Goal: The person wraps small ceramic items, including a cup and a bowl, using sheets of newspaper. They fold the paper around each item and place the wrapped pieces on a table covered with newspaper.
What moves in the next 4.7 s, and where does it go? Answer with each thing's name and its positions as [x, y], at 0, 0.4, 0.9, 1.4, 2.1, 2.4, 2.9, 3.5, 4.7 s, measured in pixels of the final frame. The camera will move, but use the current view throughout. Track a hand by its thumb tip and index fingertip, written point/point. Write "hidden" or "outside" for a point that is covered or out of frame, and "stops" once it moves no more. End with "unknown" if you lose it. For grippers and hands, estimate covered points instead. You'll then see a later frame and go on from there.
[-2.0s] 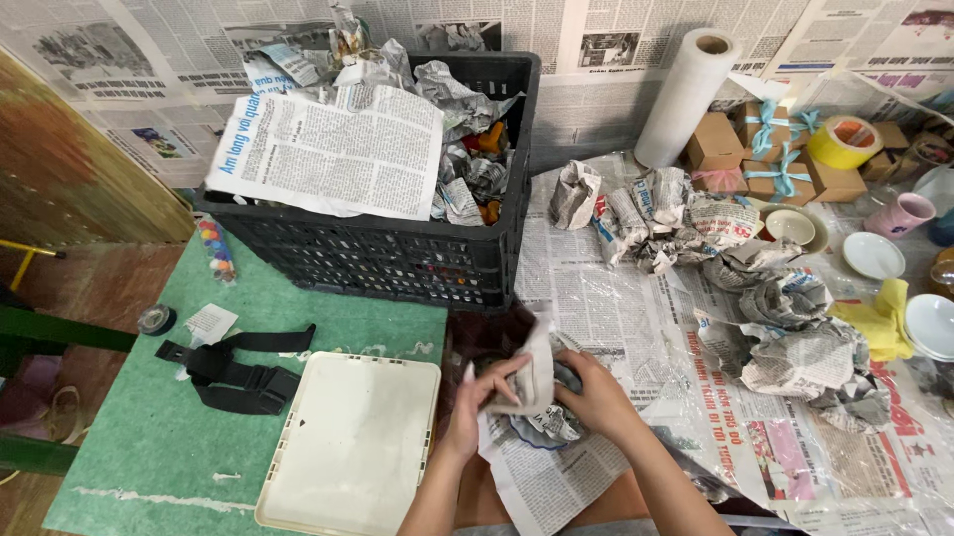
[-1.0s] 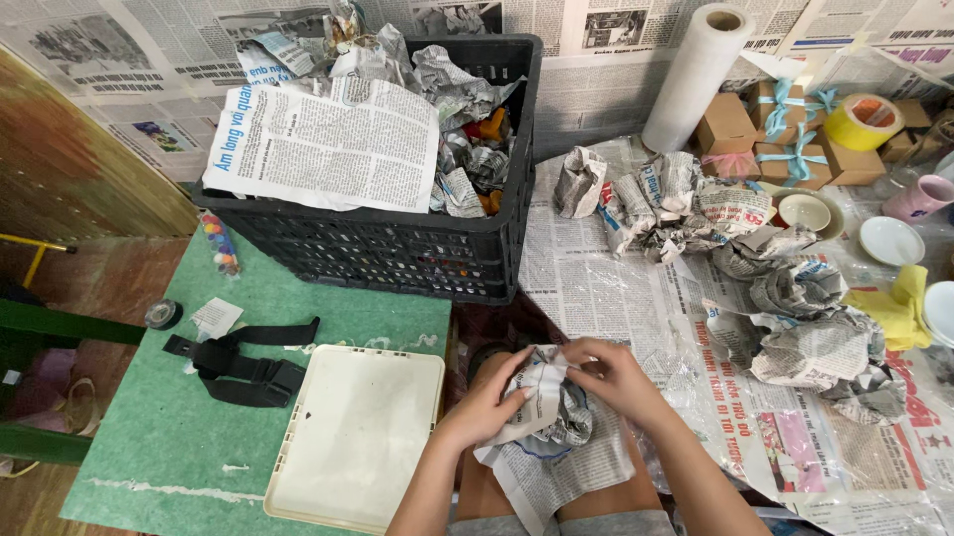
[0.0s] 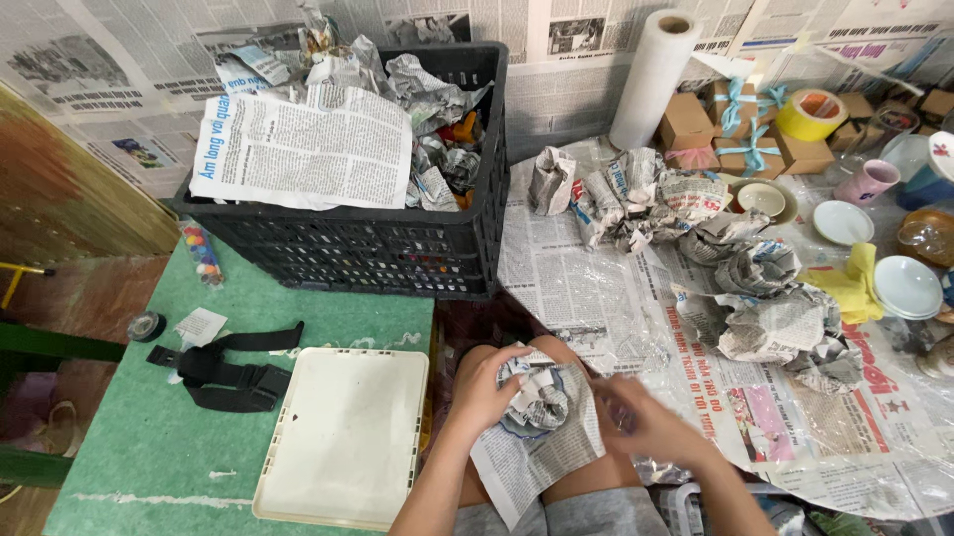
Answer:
small ceramic bowl in newspaper wrapping: [537, 406] [532, 404] [521, 415] [537, 416] [532, 409] [528, 407] [523, 387] stops
left hand: [523, 376]/[530, 346] [521, 373]/[526, 346] [510, 381]/[507, 355] [532, 411]/[537, 382] [533, 390]/[528, 379] [528, 381]/[527, 367] [528, 378]/[528, 358] [522, 372]/[524, 367] [522, 409]/[523, 397]
right hand: [610, 431]/[593, 383] [574, 423]/[577, 387] [547, 432]/[541, 399] [551, 394]/[549, 377] [569, 416]/[559, 387] [563, 481]/[550, 409] [530, 415]/[533, 404] [530, 390]/[538, 370] [552, 437]/[538, 402]

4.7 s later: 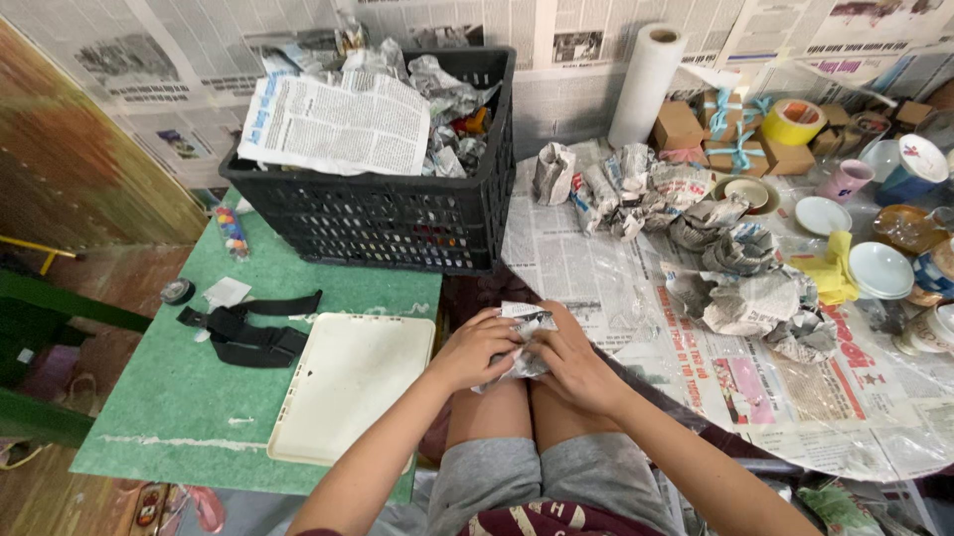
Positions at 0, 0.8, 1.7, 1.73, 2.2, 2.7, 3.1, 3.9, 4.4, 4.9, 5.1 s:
left hand: [515, 358]/[517, 349] [513, 345]/[509, 334] [514, 341]/[507, 343] [515, 341]/[508, 343] [521, 348]/[524, 309] [511, 347]/[514, 337] [512, 331]/[517, 317] [513, 336]/[512, 323] [523, 364]/[520, 349] [522, 377]/[522, 357] [522, 377]/[523, 358]
right hand: [541, 383]/[529, 350] [521, 368]/[521, 342] [532, 361]/[526, 343] [532, 362]/[526, 345] [528, 375]/[531, 350] [522, 371]/[523, 328] [529, 356]/[522, 327] [534, 327]/[528, 326] [541, 354]/[536, 310] [542, 361]/[529, 328] [548, 359]/[536, 330]

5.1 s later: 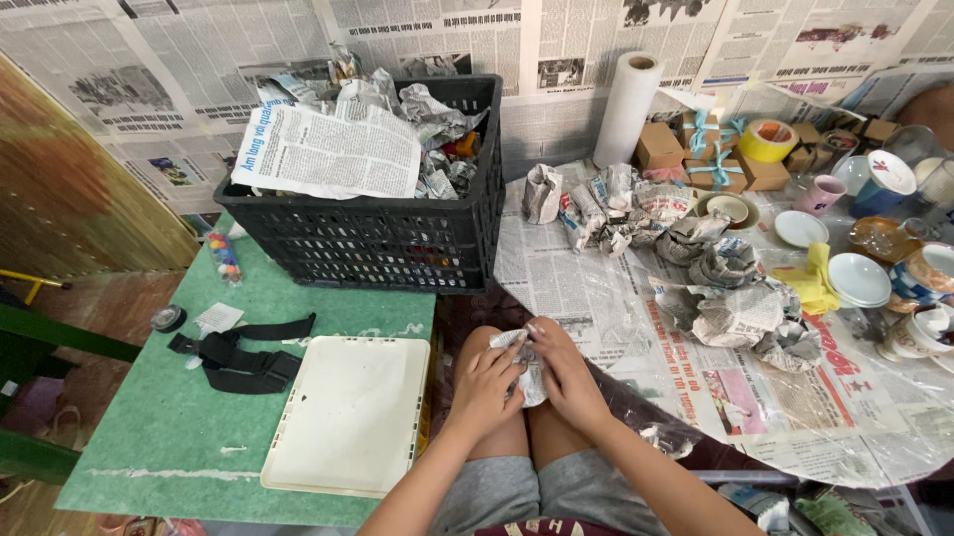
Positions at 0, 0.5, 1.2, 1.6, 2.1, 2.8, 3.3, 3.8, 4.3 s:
small ceramic bowl in newspaper wrapping: [519, 365] [523, 357] [520, 352] [602, 348] [631, 319] [653, 305] [656, 298] stops
left hand: [519, 389]/[520, 370] [514, 378]/[518, 361] [501, 313]/[497, 341] [597, 275]/[586, 297] [594, 281]/[598, 290] [650, 309]/[624, 285] [646, 324]/[626, 280] stops
right hand: [545, 370]/[533, 342] [541, 355]/[536, 325] [518, 361]/[524, 338] [624, 320]/[615, 320] [676, 318]/[666, 314] [667, 322]/[659, 331] [672, 327]/[663, 326] [658, 323]/[667, 326] [655, 324]/[664, 321]

